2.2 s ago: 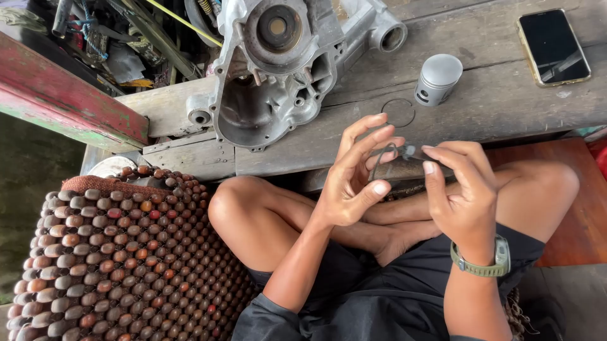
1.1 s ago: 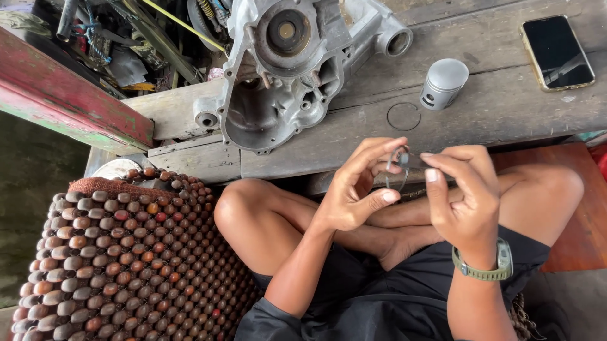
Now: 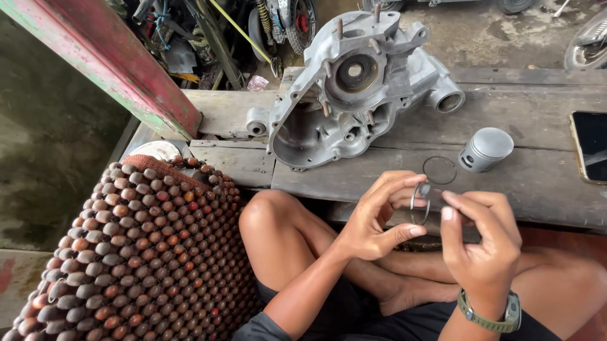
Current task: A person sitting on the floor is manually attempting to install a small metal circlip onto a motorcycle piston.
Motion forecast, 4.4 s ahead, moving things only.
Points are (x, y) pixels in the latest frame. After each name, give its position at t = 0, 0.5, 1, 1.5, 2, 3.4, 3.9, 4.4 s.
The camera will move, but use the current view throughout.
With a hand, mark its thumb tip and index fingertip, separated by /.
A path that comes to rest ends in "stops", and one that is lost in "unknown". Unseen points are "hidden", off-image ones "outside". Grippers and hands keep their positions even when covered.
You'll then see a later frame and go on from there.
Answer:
thin metal piston ring: (420, 204) (421, 205) (417, 207) (425, 208) (426, 208) (430, 211) (429, 209) (426, 208)
small dark flat metal tool: (437, 198) (440, 202) (437, 204) (443, 203) (458, 201) (446, 209) (449, 201) (448, 200)
left hand: (421, 231)/(421, 179) (422, 234)/(424, 180) (420, 239)/(419, 181) (427, 239)/(429, 183) (429, 241)/(427, 180) (431, 240)/(431, 186) (429, 237)/(430, 186) (426, 234)/(427, 186)
right hand: (447, 211)/(448, 196) (444, 211)/(446, 198) (440, 219)/(445, 206) (448, 214)/(453, 205) (460, 211)/(466, 201) (448, 221)/(456, 208) (452, 215)/(457, 204) (453, 211)/(457, 202)

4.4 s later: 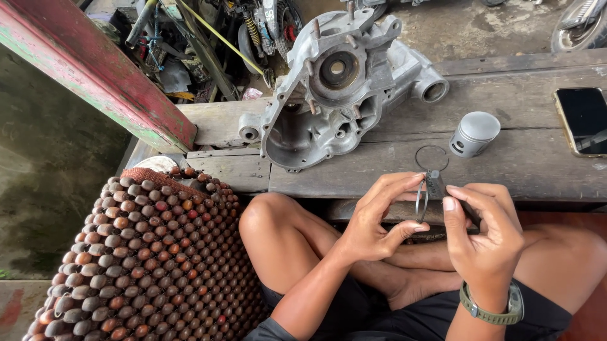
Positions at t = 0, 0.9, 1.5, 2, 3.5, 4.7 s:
small dark flat metal tool: (443, 191) (440, 192) (438, 194) (435, 199) (440, 192) (423, 204)
right hand: (448, 201)/(452, 192) (444, 202)/(448, 193) (442, 205)/(446, 196) (436, 210)/(442, 200) (450, 200)/(452, 194) (433, 214)/(437, 204)

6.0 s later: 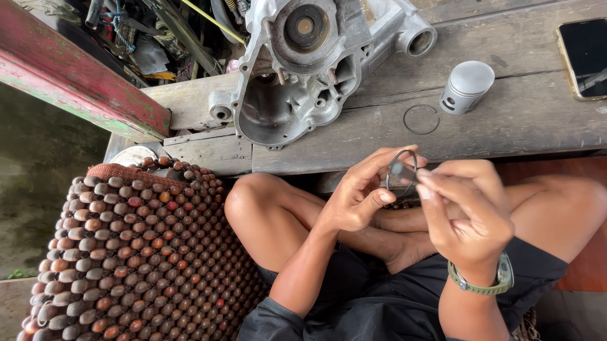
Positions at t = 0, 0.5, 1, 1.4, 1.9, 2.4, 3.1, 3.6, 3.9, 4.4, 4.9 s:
small dark flat metal tool: (410, 174) (407, 173) (420, 162) (414, 178) (417, 162) (416, 159) (420, 164) (411, 167) (418, 164) (408, 168) (406, 167)
left hand: (398, 198)/(411, 150) (397, 198)/(409, 147) (400, 200)/(404, 153) (401, 199)/(410, 150) (403, 199)/(411, 151) (399, 198)/(402, 148) (400, 197)/(407, 142) (401, 197)/(407, 142) (399, 196)/(407, 142) (399, 194)/(407, 140) (400, 192)/(405, 136)
right hand: (421, 184)/(427, 174) (419, 183)/(420, 172) (431, 172)/(433, 162) (425, 187)/(429, 175) (428, 172)/(430, 162) (428, 168)/(429, 160) (430, 174)/(435, 165) (421, 176)/(426, 167) (428, 173)/(432, 162) (421, 178)/(426, 165) (418, 177)/(420, 163)

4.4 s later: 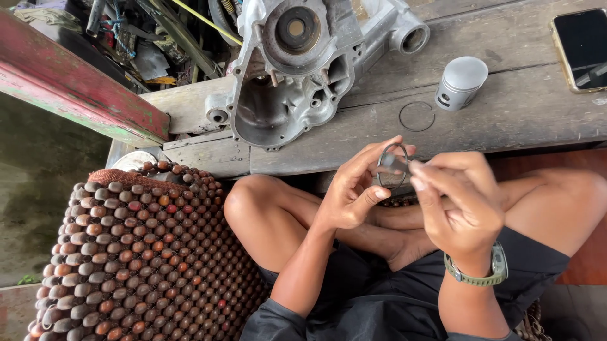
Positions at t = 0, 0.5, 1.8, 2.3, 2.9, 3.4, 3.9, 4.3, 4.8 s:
thin metal piston ring: (394, 166) (393, 164) (395, 165) (390, 164) (385, 164) (373, 158) (375, 162) (382, 164) (391, 167)
small dark flat metal tool: (401, 167) (398, 166) (404, 168) (404, 159) (420, 154) (434, 149) (430, 150) (426, 154) (425, 153)
left hand: (392, 192)/(399, 139) (394, 191)/(397, 135) (394, 194)/(390, 133) (394, 195)/(389, 132) (372, 175)/(383, 135) (367, 183)/(371, 124) (373, 186)/(376, 132) (384, 187)/(385, 140) (393, 197)/(398, 143)
right hand: (415, 176)/(418, 163) (411, 175)/(412, 162) (413, 177)/(416, 165) (416, 171)/(415, 158) (425, 168)/(427, 152) (437, 163)/(442, 145) (438, 165)/(438, 148) (432, 167)/(436, 150) (428, 167)/(434, 150)

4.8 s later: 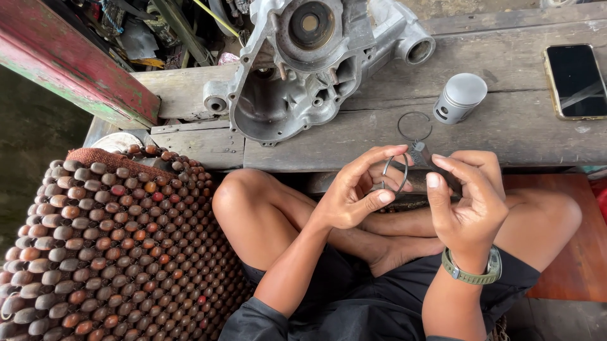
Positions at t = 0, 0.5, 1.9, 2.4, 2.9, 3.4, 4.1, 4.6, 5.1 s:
small dark flat metal tool: (429, 161) (430, 161) (415, 168) (408, 168) (401, 186) (405, 174) (415, 181) (411, 180) (409, 191)
left hand: (394, 200)/(403, 149) (383, 176)/(396, 142) (388, 188)/(398, 144) (385, 189)/(397, 148) (390, 189)/(400, 146) (388, 196)/(395, 148) (393, 198)/(401, 150) stops
right hand: (430, 174)/(438, 158) (434, 169)/(438, 160) (421, 172)/(422, 162) (416, 172)/(416, 164) (408, 183)/(409, 177) (417, 173)/(417, 167) (419, 179)/(422, 173) (418, 178)/(415, 171) (414, 186)/(415, 178)

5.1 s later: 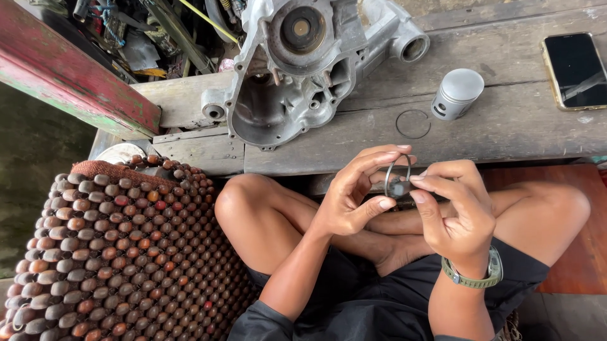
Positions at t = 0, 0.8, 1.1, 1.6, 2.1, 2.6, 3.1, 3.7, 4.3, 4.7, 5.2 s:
small dark flat metal tool: (409, 190) (409, 179) (410, 178) (408, 191) (417, 183) (410, 182) (408, 192) (408, 190) (415, 187) (411, 194) (408, 182)
right hand: (413, 185)/(414, 177) (418, 178)/(416, 171) (417, 180)/(421, 168) (411, 189)/(416, 179) (419, 185)/(426, 175) (414, 182)/(418, 171) (414, 188)/(415, 181) (416, 190)/(419, 181) (422, 185)/(428, 180) (418, 190)/(422, 187) (418, 182)/(419, 174)

